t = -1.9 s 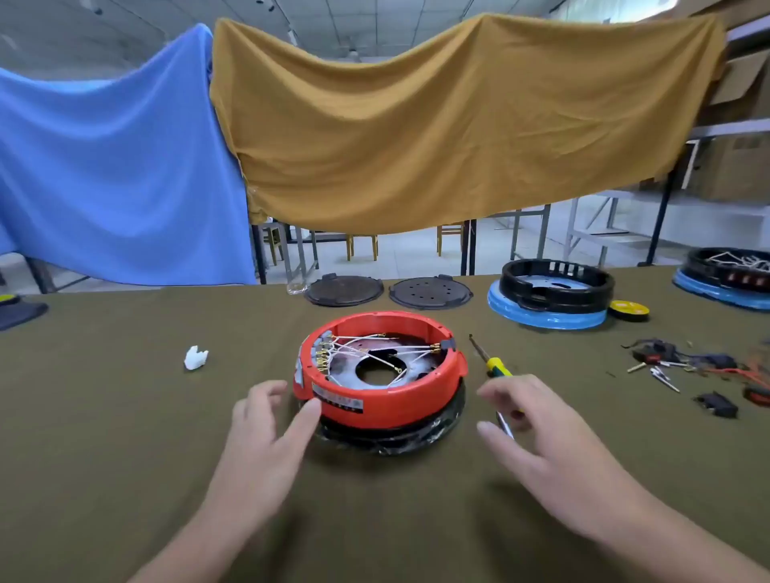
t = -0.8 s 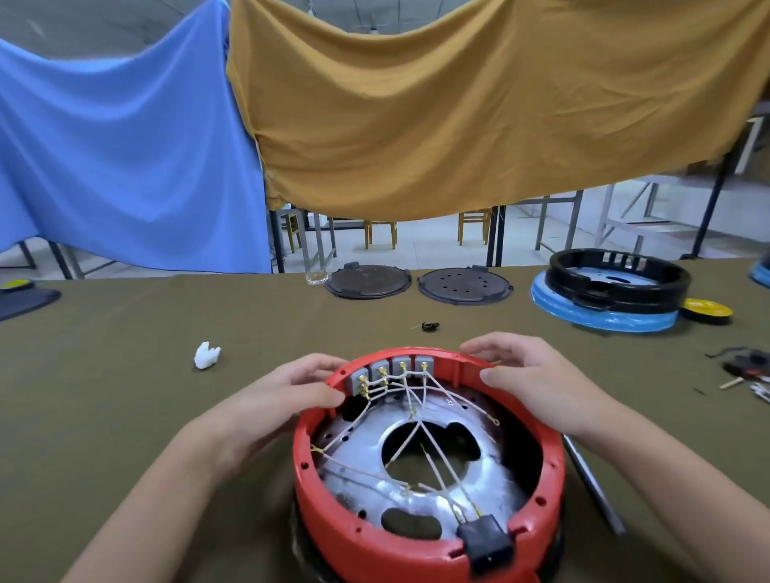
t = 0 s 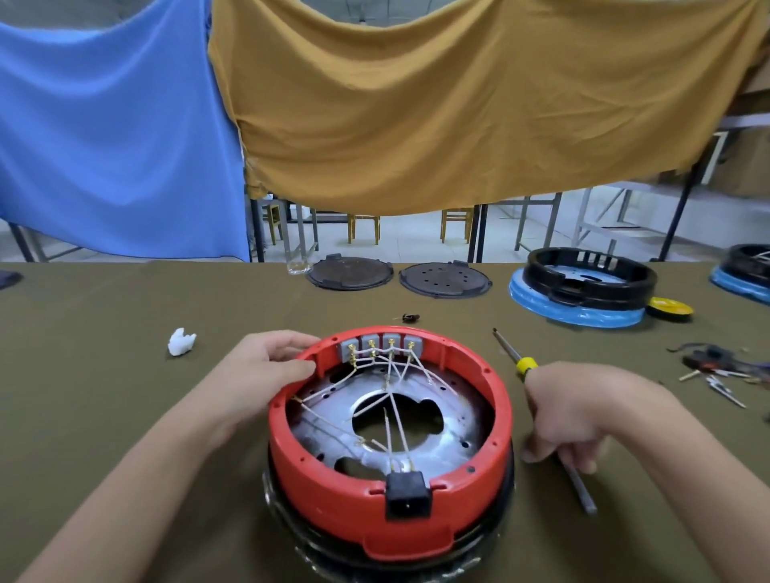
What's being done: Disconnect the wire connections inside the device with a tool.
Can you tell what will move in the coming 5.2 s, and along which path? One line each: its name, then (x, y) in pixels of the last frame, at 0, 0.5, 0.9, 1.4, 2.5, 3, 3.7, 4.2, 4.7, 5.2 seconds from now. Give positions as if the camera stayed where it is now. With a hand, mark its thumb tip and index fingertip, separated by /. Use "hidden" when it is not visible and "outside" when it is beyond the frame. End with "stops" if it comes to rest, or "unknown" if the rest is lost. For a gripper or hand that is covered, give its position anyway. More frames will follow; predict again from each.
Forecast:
round red appliance base with white wires: (390, 442) (391, 445) (401, 442) (390, 447) (421, 468) (390, 428) (392, 467) (390, 435) (405, 456) (404, 463)
slim gray precision screwdriver: (571, 474) (538, 383) (481, 322) (462, 336) (440, 328) (437, 310) (415, 297) (412, 270) (400, 297) (384, 303)
left hand: (307, 370)/(327, 354) (305, 376)/(327, 353) (319, 383)/(329, 364) (317, 356)/(329, 337) (328, 377)/(344, 365) (292, 360)/(308, 345) (351, 356)/(364, 353) (327, 331)/(341, 328) (361, 358)/(359, 348) (345, 363)/(341, 343)
right hand: (528, 455)/(562, 453) (524, 370)/(537, 394) (477, 319)/(476, 338) (460, 336)/(452, 342) (417, 344)/(416, 341) (415, 331)/(413, 324) (410, 289)/(400, 303) (412, 270)/(404, 268) (395, 290)/(391, 311) (375, 291)/(374, 315)

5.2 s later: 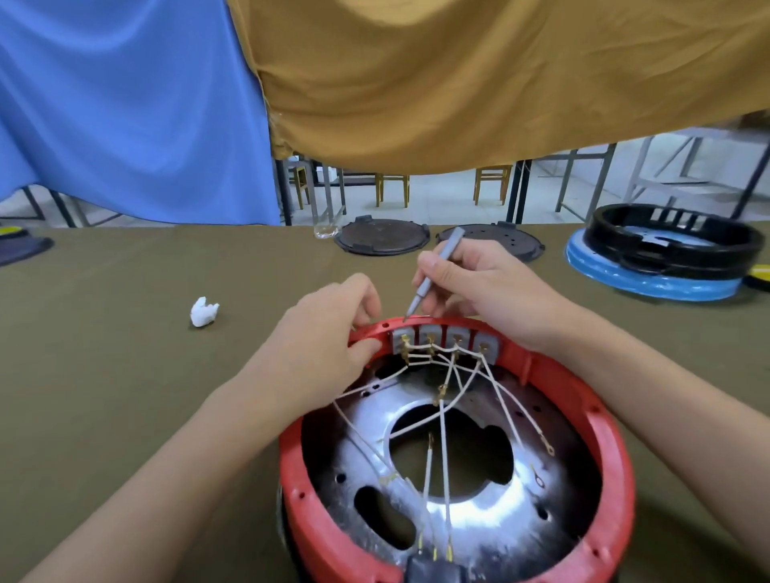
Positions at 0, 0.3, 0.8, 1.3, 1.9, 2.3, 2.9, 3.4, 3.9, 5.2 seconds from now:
round red appliance base with white wires: (455, 463) (425, 458) (401, 465) (400, 463) (400, 464) (398, 464) (402, 463) (407, 463) (410, 466) (401, 462)
slim gray precision screwdriver: (434, 272) (435, 271) (437, 274) (432, 282) (430, 282) (427, 283) (428, 287) (432, 284) (431, 286) (439, 282)
left hand: (383, 341)/(378, 319) (392, 334)/(396, 320) (389, 333)/(404, 325) (409, 353)/(406, 349) (421, 350)/(407, 350) (409, 347)/(418, 353) (426, 381)/(455, 330) (401, 391)/(434, 343) (416, 363)/(425, 360) (417, 358)/(418, 351)
right hand: (419, 256)/(418, 286) (418, 253)/(421, 284) (419, 250)/(424, 289) (409, 262)/(423, 293) (405, 269)/(424, 298) (402, 271)/(426, 300) (403, 274)/(427, 304) (407, 268)/(427, 297) (405, 271)/(425, 299) (415, 264)/(427, 298)

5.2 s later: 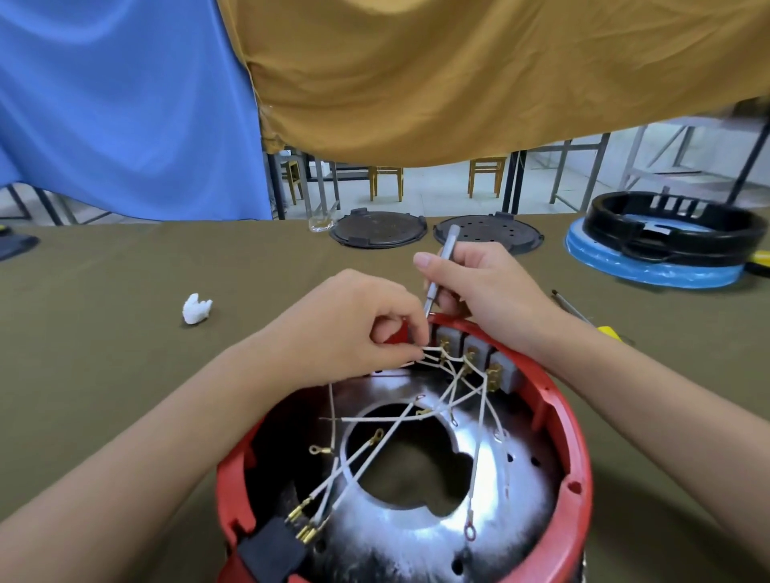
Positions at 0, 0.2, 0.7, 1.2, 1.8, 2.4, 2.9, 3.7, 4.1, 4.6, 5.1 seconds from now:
left hand: (419, 352)/(421, 344) (423, 350)/(412, 326) (425, 351)/(418, 329) (428, 355)/(425, 343) (425, 352)/(406, 335) (423, 353)/(419, 341) (429, 354)/(428, 349) (427, 356)/(409, 344) (426, 355)/(432, 348) (427, 355)/(430, 352) (421, 356)/(413, 329)

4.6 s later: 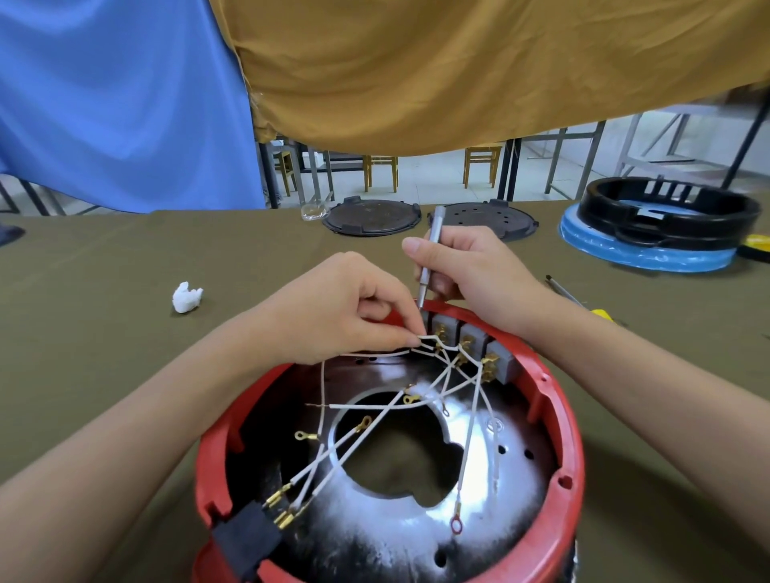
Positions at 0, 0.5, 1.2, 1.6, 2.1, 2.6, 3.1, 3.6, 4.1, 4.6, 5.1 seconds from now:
round red appliance base with white wires: (391, 450) (389, 450) (427, 429) stops
slim gray precision screwdriver: (430, 257) (429, 259) (427, 254) (429, 257) (421, 251) (406, 259) (410, 255) (414, 249) (410, 254) (413, 249) (415, 250)
left hand: (420, 338)/(424, 335) (414, 339)/(406, 312) (388, 309)/(386, 290) (421, 324)/(389, 308) (424, 323)/(387, 312) (428, 324)/(414, 309) (426, 321)/(400, 306) (426, 318)/(395, 309) (426, 318)/(402, 308) (427, 322)/(390, 312) (426, 321)/(391, 311)
right hand: (405, 241)/(419, 276) (406, 238)/(416, 273) (407, 240)/(416, 268) (407, 246)/(415, 269) (396, 238)/(410, 266) (381, 250)/(406, 267) (383, 242)/(398, 267) (389, 237)/(405, 263) (384, 242)/(399, 271) (391, 234)/(400, 261) (390, 235)/(402, 260)

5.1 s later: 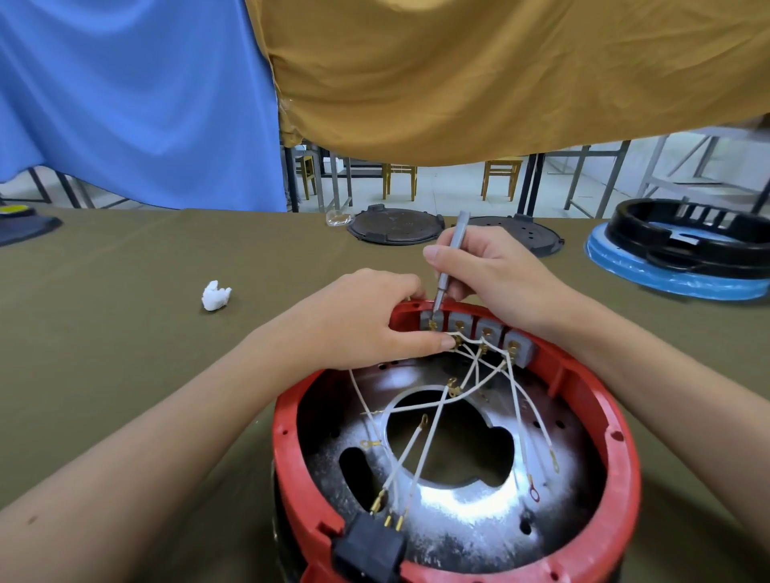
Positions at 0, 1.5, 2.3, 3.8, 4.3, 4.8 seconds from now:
round red appliance base with white wires: (456, 442) (447, 445) (438, 456) (440, 463) stops
slim gray precision screwdriver: (449, 263) (464, 251) (458, 279) (438, 271) stops
left hand: (457, 335)/(420, 322) (446, 341)/(442, 336) (442, 348)/(425, 346) (433, 354)/(422, 349) stops
right hand: (424, 247)/(434, 273) (442, 227)/(446, 258) (437, 268)/(442, 299) (410, 260)/(428, 285) (410, 263)/(427, 288) (416, 255)/(429, 284)

